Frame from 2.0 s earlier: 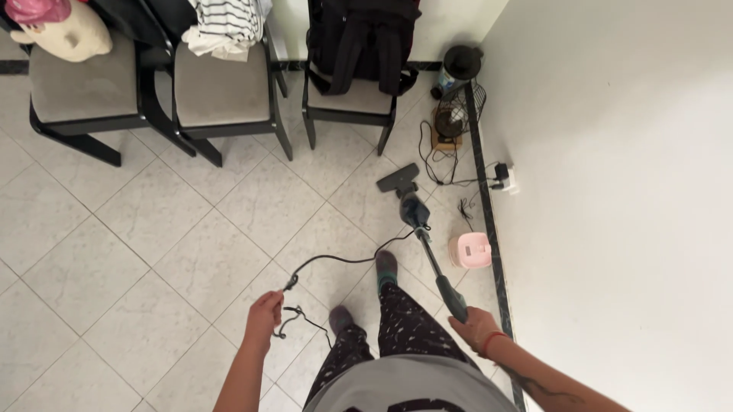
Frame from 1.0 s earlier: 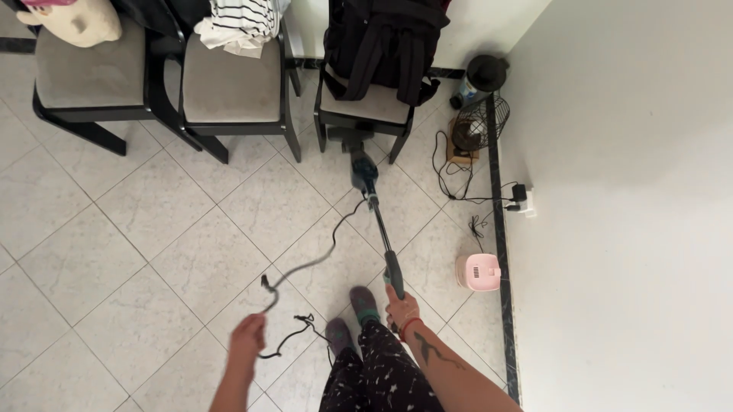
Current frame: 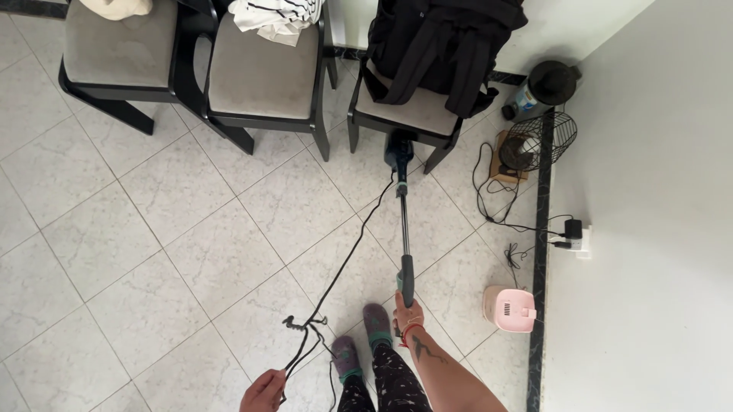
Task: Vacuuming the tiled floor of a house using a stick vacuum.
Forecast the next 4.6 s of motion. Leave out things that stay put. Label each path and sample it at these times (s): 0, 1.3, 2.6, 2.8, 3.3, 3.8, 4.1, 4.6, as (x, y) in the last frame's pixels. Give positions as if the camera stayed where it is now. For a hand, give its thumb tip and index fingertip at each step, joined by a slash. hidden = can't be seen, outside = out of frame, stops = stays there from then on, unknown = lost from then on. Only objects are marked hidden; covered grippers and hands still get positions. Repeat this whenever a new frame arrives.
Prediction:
dark blue stick vacuum: (401, 169) (391, 292) (303, 231) (295, 227) (283, 228) (225, 213) (169, 207) (107, 186)
black power cord: (326, 292) (272, 321) (227, 364) (233, 369) (224, 364) (196, 349) (190, 344) (187, 337)
left hand: (284, 373)/(284, 384) outside outside outside outside outside outside outside
right hand: (398, 292)/(398, 303) outside (413, 305)/(425, 305) (412, 294)/(421, 288) (412, 291)/(417, 278) (360, 256)/(363, 244) (300, 231)/(302, 217) (233, 202)/(242, 192)

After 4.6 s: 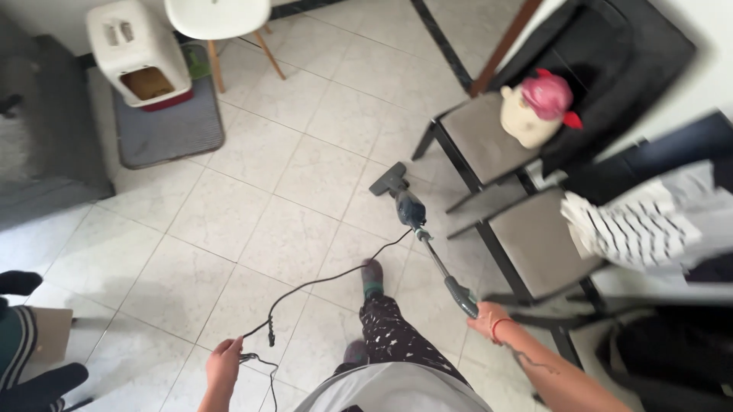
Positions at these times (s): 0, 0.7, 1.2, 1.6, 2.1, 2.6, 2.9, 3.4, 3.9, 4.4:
dark blue stick vacuum: (415, 220) (378, 140) (360, 89) (340, 48) (331, 10) outside outside outside outside outside
black power cord: (292, 291) (305, 206) (300, 162) (289, 132) (298, 112) outside stops
left hand: (240, 336)/(242, 344) (262, 245)/(264, 255) (262, 196)/(264, 204) (257, 164)/(256, 169) (280, 128)/(280, 136) (346, 13)/(343, 26) (332, 9)/(329, 18) outside outside outside
right hand: (469, 321)/(476, 319) (432, 220)/(439, 221) (395, 157)/(402, 162) (369, 106)/(375, 113) (340, 56)/(344, 63) (333, 18)/(329, 23) (330, 15)/(327, 19) (371, 1)/(369, 4) outside outside

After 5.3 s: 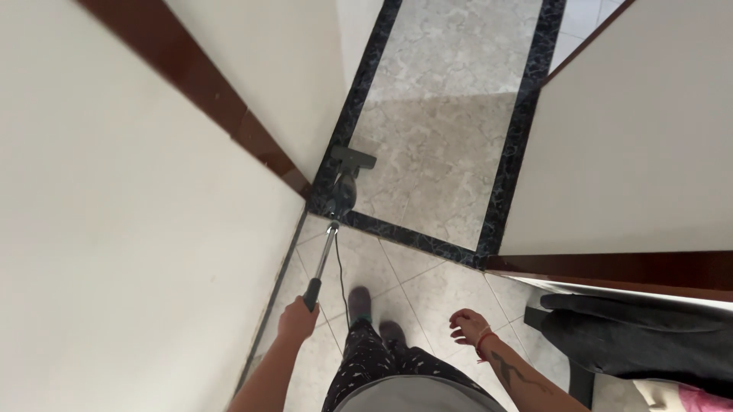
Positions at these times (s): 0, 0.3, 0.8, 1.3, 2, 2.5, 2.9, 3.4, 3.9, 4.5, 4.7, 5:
dark blue stick vacuum: (340, 206) (345, 175) (338, 219) (340, 279) (395, 230) (367, 283) (371, 288) (434, 281) (450, 284) (482, 282) (499, 267) (517, 254)
left hand: (318, 304)/(304, 307) (320, 265)/(306, 266) (300, 334)/(289, 334) outside/(270, 406) (364, 312)/(347, 316) (297, 395)/(285, 389) (267, 373)/(259, 359) (335, 323)/(329, 309) (356, 337)/(345, 328) (424, 347)/(416, 359) (454, 333)/(445, 351) (483, 326)/(479, 341)
right hand: (456, 320)/(450, 320) (439, 304)/(433, 303) (430, 307)/(423, 307) (462, 363)/(455, 362) (468, 395)/(461, 392) (455, 380)/(448, 379) (451, 394)/(444, 393) outside outside (441, 374)/(431, 376) (452, 360)/(446, 364) (477, 363)/(478, 357)

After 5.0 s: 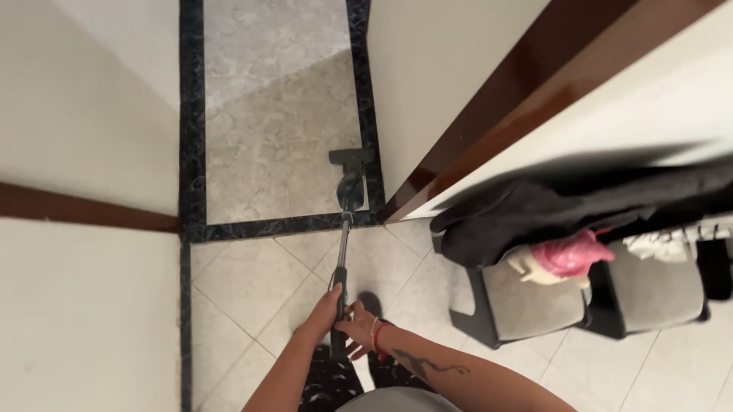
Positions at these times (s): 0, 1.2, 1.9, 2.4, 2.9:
dark blue stick vacuum: (349, 201) (361, 160) (329, 134) (331, 91) (330, 39)
left hand: (339, 282)/(348, 297) (356, 246)/(360, 252) (282, 213)/(290, 218) (295, 174)/(302, 180) (298, 143)/(305, 148)
right hand: (336, 320)/(345, 312) (377, 245)/(393, 226) (340, 212)/(358, 196) (347, 171)/(361, 149) (351, 117)/(364, 96)

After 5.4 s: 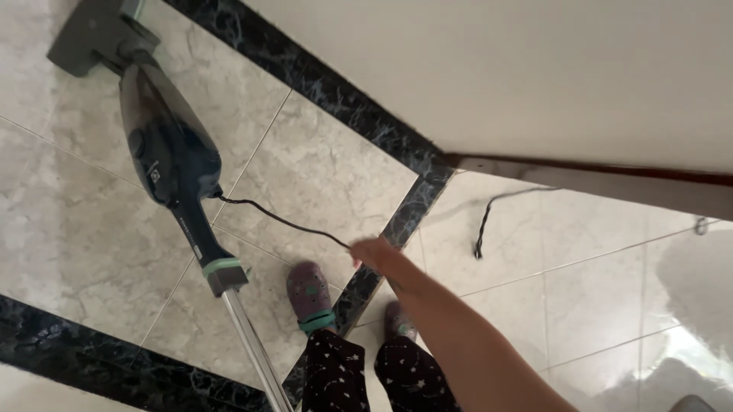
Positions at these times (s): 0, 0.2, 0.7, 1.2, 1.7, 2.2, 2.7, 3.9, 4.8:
dark blue stick vacuum: hidden (191, 190) (239, 233) (507, 357) (530, 364) outside (509, 379) (414, 312) (339, 260)
black power cord: (321, 233) (416, 278) outside hidden hidden hidden hidden hidden hidden
right hand: (353, 257)/(355, 260) (434, 278)/(444, 275) (570, 383)/(557, 362) outside outside outside outside outside outside

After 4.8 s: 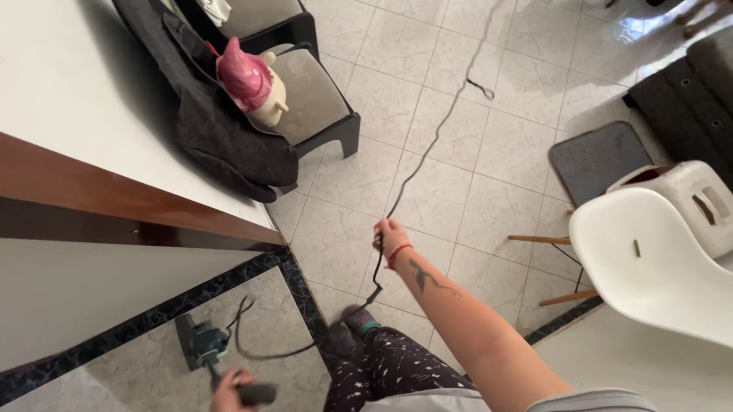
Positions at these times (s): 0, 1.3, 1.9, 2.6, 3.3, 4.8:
dark blue stick vacuum: (211, 349) (375, 203) (388, 172) (398, 175) (422, 122) (421, 113)
black power cord: (392, 213) (468, 81) (471, 65) (464, 59) (495, 29) (521, 14)
left hand: (234, 363)/(248, 364) (407, 129)/(411, 136) (421, 138)/(430, 142) (436, 191)/(441, 192) (458, 87)/(463, 90) (441, 107)/(444, 111)
right hand: (382, 218)/(379, 225) (459, 233)/(463, 233) (468, 178)/(448, 179) (454, 97)/(448, 103) (475, 100)/(472, 108) (519, 14)/(519, 20)

